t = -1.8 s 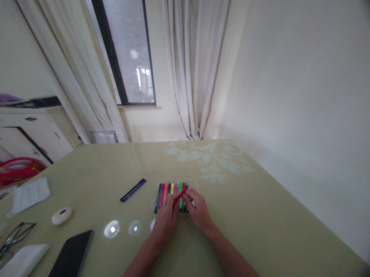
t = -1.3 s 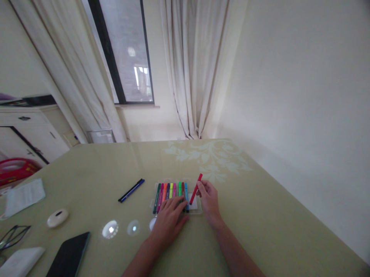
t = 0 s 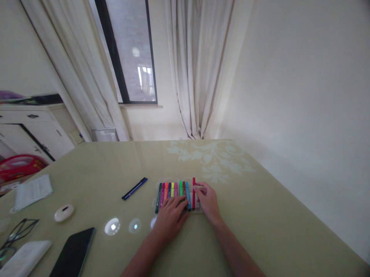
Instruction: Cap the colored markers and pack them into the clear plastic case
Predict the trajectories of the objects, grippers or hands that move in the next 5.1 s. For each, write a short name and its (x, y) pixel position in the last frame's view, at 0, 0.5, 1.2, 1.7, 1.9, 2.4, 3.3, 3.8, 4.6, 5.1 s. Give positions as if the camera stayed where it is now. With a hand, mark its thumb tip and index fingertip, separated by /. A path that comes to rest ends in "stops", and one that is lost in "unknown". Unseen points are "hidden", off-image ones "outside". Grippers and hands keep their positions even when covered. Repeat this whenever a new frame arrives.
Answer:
dark blue marker: (135, 189) (135, 189) (135, 189) (135, 189) (135, 189) (135, 189) (136, 189) (144, 190) (200, 187) (195, 195)
left hand: (186, 213)/(190, 201) (186, 213)/(190, 203) (185, 213)/(189, 203) (184, 212)/(192, 200) (183, 212)/(192, 201) (182, 212)/(193, 203) (140, 189)/(138, 184) (143, 189)/(143, 190) (189, 211)/(194, 201) (189, 214)/(197, 202)
right hand: (194, 185)/(194, 185) (197, 184)/(196, 180) (193, 186)/(193, 185) (191, 189)/(192, 187) (191, 190)/(191, 192) (192, 192)/(190, 193) (192, 192)/(189, 194) (192, 191)/(189, 194) (201, 181)/(200, 185) (196, 190)/(193, 189)

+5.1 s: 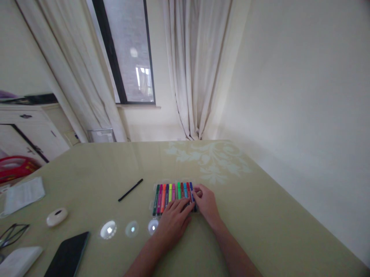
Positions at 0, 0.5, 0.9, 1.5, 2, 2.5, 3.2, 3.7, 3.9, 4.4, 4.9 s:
black marker: (131, 190) (131, 190) (131, 190) (185, 192) (198, 195) (196, 196) (196, 195) (195, 192) (195, 191) hidden hidden
clear plastic marker case: (176, 198) (176, 198) (176, 198) (176, 198) (176, 198) (176, 198) (176, 198) (176, 198) (178, 198) (175, 197) (179, 207)
left hand: (188, 216)/(195, 203) (188, 214)/(194, 206) (131, 193)/(127, 189) (181, 203)/(183, 198) (186, 215)/(190, 200) (182, 211)/(191, 201) (182, 208)/(190, 201) (184, 205)/(188, 198) (162, 193)/(162, 186) (168, 193)/(166, 179) (167, 195)/(172, 189)
right hand: (194, 191)/(191, 190) (195, 190)/(192, 191) (198, 187)/(194, 187) (183, 194)/(181, 196) (198, 190)/(197, 193) (196, 192)/(193, 193) (195, 191)/(191, 190) (186, 192)/(186, 184) (195, 188)/(195, 185) (182, 195)/(178, 183) (185, 190)/(191, 175)

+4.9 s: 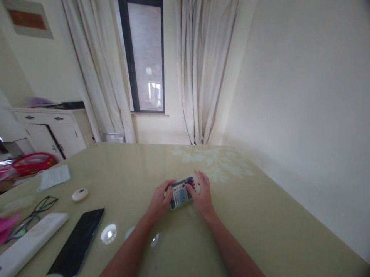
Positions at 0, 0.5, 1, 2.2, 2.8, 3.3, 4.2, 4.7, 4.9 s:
left hand: (172, 187)/(176, 183) (179, 190)/(180, 186) (178, 189)/(180, 184) (175, 182)/(174, 183) (173, 179)/(172, 183) (176, 183)/(175, 184) (182, 191)/(185, 190) stops
right hand: (188, 183)/(194, 171) (190, 185)/(191, 179) (191, 184)/(192, 181) (186, 186)/(185, 178) (183, 187)/(181, 180) (185, 186)/(183, 180) (183, 195)/(174, 184) stops

